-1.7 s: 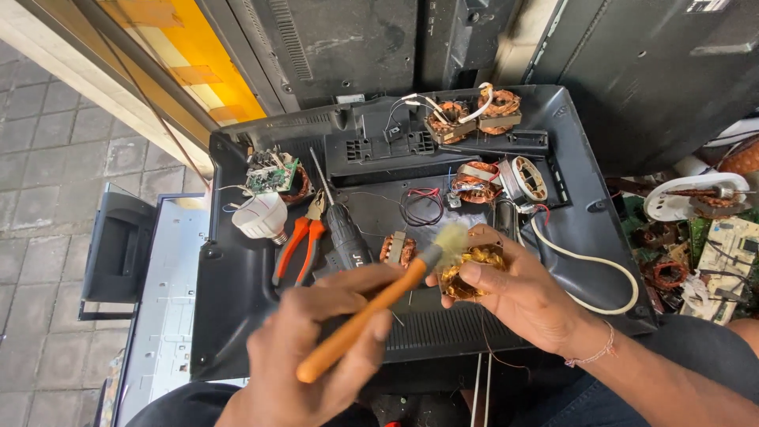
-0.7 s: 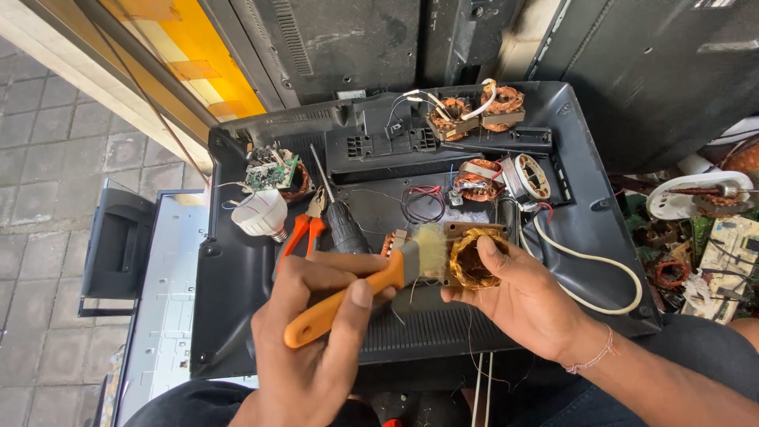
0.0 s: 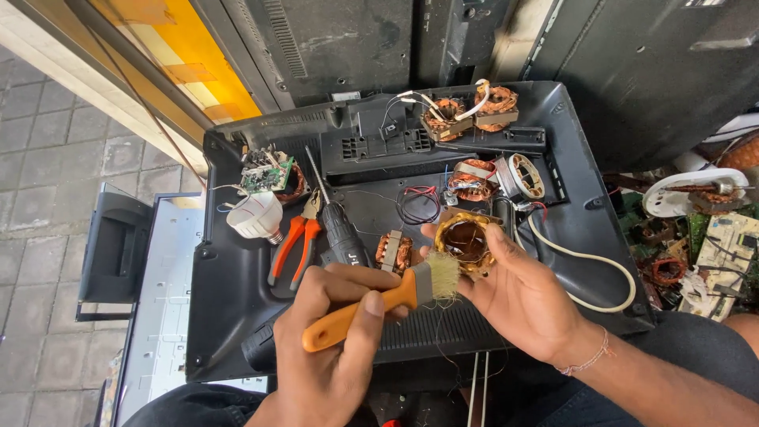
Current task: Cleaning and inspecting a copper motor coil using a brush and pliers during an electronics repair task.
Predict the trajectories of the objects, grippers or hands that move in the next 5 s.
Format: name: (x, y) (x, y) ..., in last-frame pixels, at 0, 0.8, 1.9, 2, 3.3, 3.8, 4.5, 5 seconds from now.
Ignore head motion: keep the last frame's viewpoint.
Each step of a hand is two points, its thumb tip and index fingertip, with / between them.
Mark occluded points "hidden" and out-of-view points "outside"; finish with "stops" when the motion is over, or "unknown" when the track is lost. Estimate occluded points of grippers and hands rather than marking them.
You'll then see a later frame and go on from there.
orange-handled paintbrush: (384, 301) (391, 305) (366, 317) (339, 293) (421, 309) (396, 310) (382, 284) (405, 328)
copper motor coil with yellowish windings: (466, 242) (445, 257) (437, 274) (434, 279) (458, 246) stops
left hand: (380, 298)/(374, 309) (381, 309)/(374, 317) (374, 320)/(364, 319) (360, 302)/(349, 302) (421, 323)/(433, 309) (411, 317)/(428, 312) (382, 290)/(413, 297) (396, 302)/(423, 326)
right hand: (494, 226)/(445, 221) (465, 263)/(460, 253) (437, 315)/(429, 237) (438, 315)/(427, 239) (475, 261)/(464, 223) (490, 218)/(454, 226) (478, 225)/(444, 231) (477, 227)/(444, 233)

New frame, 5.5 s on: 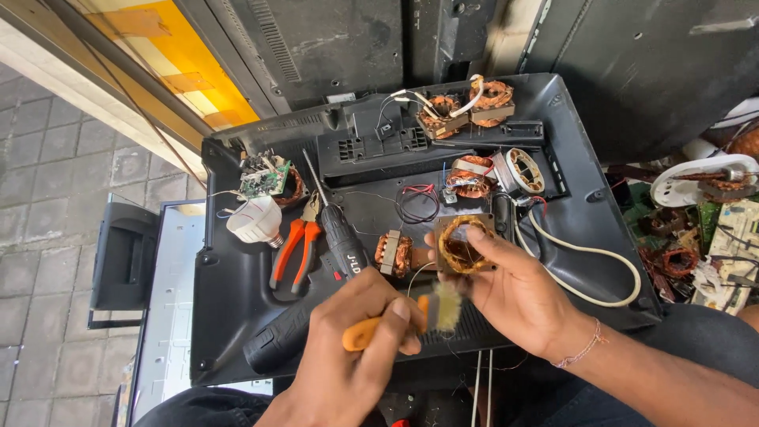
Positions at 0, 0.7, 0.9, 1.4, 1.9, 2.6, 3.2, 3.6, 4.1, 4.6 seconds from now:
orange-handled paintbrush: (406, 320) (399, 307) (415, 331) (364, 302) (366, 304) (372, 312) (412, 330) (384, 336) (399, 349) (391, 357)
copper motor coil with yellowish windings: (465, 244) (447, 226) (448, 230) (451, 231) (450, 238) (450, 238) (437, 242) (437, 245) (436, 247) (445, 245)
left hand: (396, 297)/(411, 326) (399, 317)/(418, 316) (431, 343)/(430, 333) (387, 298)/(377, 312) (391, 303)/(379, 320) (400, 303)/(375, 332) (424, 345)/(423, 335) (415, 327)/(418, 291) (436, 328)/(436, 299) (438, 338)/(433, 314)
right hand: (469, 231)/(443, 229) (472, 240)/(457, 229) (474, 232)/(457, 230) (476, 227)/(444, 226) (471, 233)/(445, 233) (473, 232)/(447, 236) (460, 266)/(457, 239) (460, 250)/(433, 208) (459, 253)/(429, 215) (468, 261)/(437, 201)

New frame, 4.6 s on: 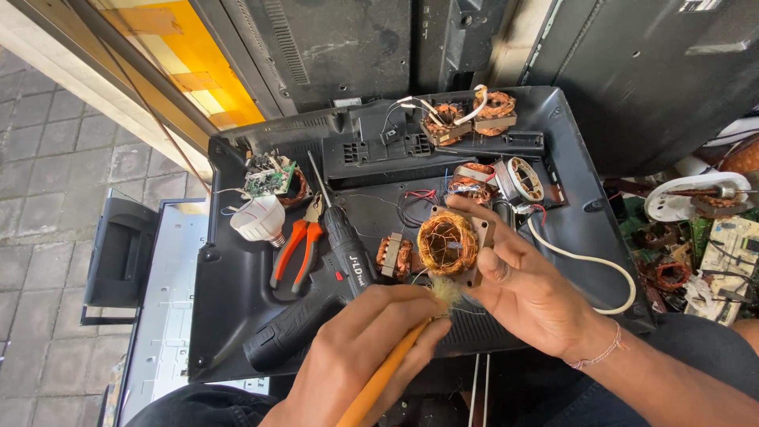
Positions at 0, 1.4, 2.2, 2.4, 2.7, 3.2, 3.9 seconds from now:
orange-handled paintbrush: (401, 349) (404, 350) (380, 330) (401, 341) (398, 354) (394, 347) (366, 345)
copper motor coil with yellowish windings: (454, 244) (447, 249) (436, 269) (448, 258) (449, 258) (442, 258) (439, 272)
left hand: (447, 331)/(444, 307) (423, 309)/(419, 293) (420, 295)/(414, 277) (432, 314)/(425, 308) (442, 318)/(434, 304) (430, 318)/(430, 307) (417, 312)/(414, 304)
right hand: (477, 259)/(446, 202) (468, 254)/(442, 220) (444, 286)/(431, 237) (455, 274)/(444, 227) (460, 274)/(445, 226) (454, 290)/(440, 219) (431, 317)/(430, 240)

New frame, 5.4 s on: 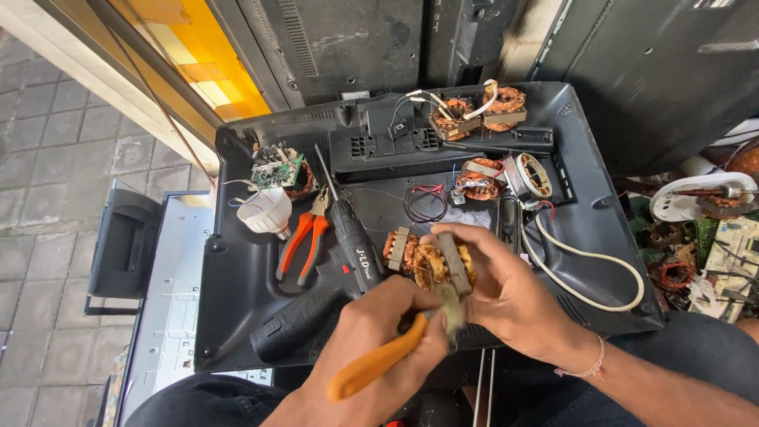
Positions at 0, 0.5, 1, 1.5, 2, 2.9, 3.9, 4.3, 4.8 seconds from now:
orange-handled paintbrush: (401, 344) (356, 328) (358, 321) (358, 311) (363, 325) (386, 317) (401, 351) (433, 367) (424, 357)
copper motor coil with yellowish windings: (444, 266) (444, 269) (434, 281) (446, 303) (456, 292) (462, 280) (457, 259) (455, 257) (456, 252)
left hand: (440, 320)/(436, 312) (415, 293)/(419, 285) (400, 283)/(396, 265) (397, 303)/(405, 277) (415, 296)/(409, 274) (414, 306)/(409, 304) (450, 322)/(441, 303) (470, 340)/(471, 318) (444, 315)/(445, 298)
right hand: (443, 309)/(434, 230) (434, 307)/(429, 235) (431, 320)/(415, 246) (477, 327)/(416, 266) (476, 308)/(423, 253) (498, 303)/(436, 244) (498, 271)/(449, 222) (490, 268)/(460, 224) (494, 260)/(457, 227)

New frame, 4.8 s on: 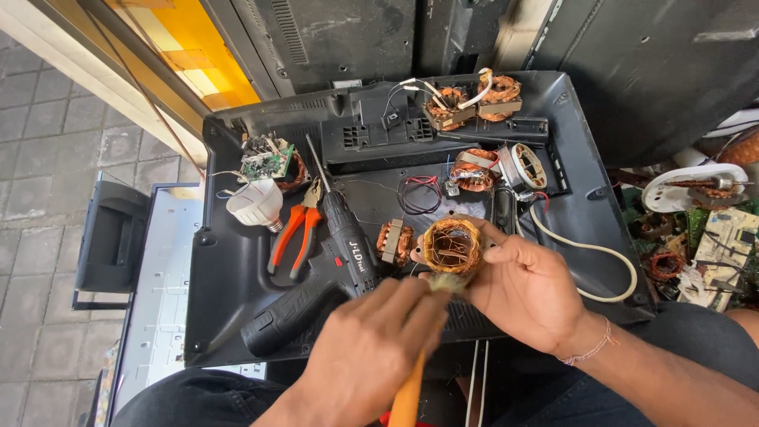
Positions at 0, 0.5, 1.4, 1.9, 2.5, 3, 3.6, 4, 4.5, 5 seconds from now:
orange-handled paintbrush: (417, 356) (364, 324) (396, 327) (392, 328) (388, 328) (378, 321) (392, 329) (356, 337) (384, 339) (383, 327)
copper motor coil with yellowish windings: (451, 248) (453, 238) (438, 260) (437, 258) (435, 263) (433, 267) (431, 261) (443, 266) stops
left hand: (438, 313)/(439, 295) (399, 282)/(391, 265) (424, 283)/(424, 266) (423, 283)/(425, 269) (422, 287)/(422, 272) (416, 283)/(418, 271) (419, 283)/(413, 276) (413, 274)/(401, 275) (428, 288)/(424, 276) (423, 286)/(416, 282)
right hand: (488, 256)/(452, 222) (471, 261)/(444, 207) (452, 285)/(425, 227) (451, 283)/(426, 230) (448, 286)/(423, 237) (443, 291)/(419, 237) (441, 294)/(425, 236) (459, 292)/(433, 230) (445, 301)/(433, 231) (440, 302)/(438, 232)

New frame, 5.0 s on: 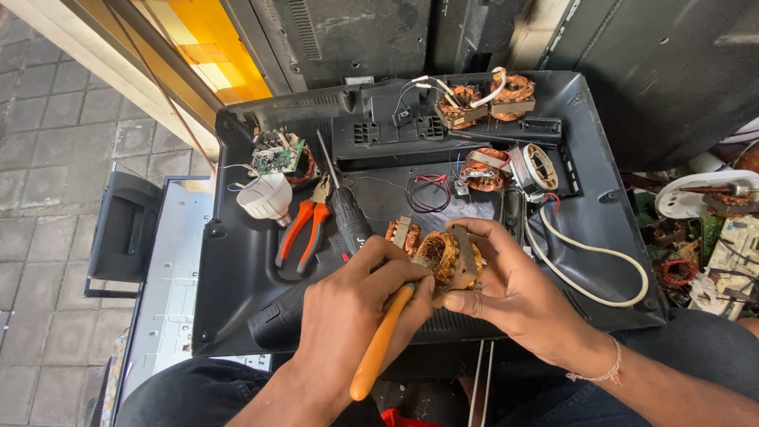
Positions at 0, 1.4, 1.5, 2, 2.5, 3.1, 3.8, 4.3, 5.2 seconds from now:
orange-handled paintbrush: (391, 320) (375, 305) (353, 309) (411, 322) (373, 281) (392, 300) (364, 277) (387, 263) (387, 263)
copper motor coil with yellowish windings: (451, 261) (448, 265) (452, 262) (458, 248) (468, 245) (471, 243) (548, 171) (467, 245) (398, 252)
left hand: (431, 282)/(425, 277) (406, 263)/(405, 265) (402, 259)/(402, 267) (446, 290)/(449, 252) (409, 263)/(409, 239) (410, 283)/(409, 269) (379, 261)/(382, 232) (422, 270)/(415, 210) (386, 241)/(390, 239)
right hand: (448, 298)/(448, 229) (445, 296)/(452, 238) (454, 293)/(461, 239) (487, 236)/(453, 231) (492, 227)/(449, 225) (504, 211)/(452, 216) (604, 143)/(544, 153) (502, 223)/(444, 220) (479, 261)/(466, 234)

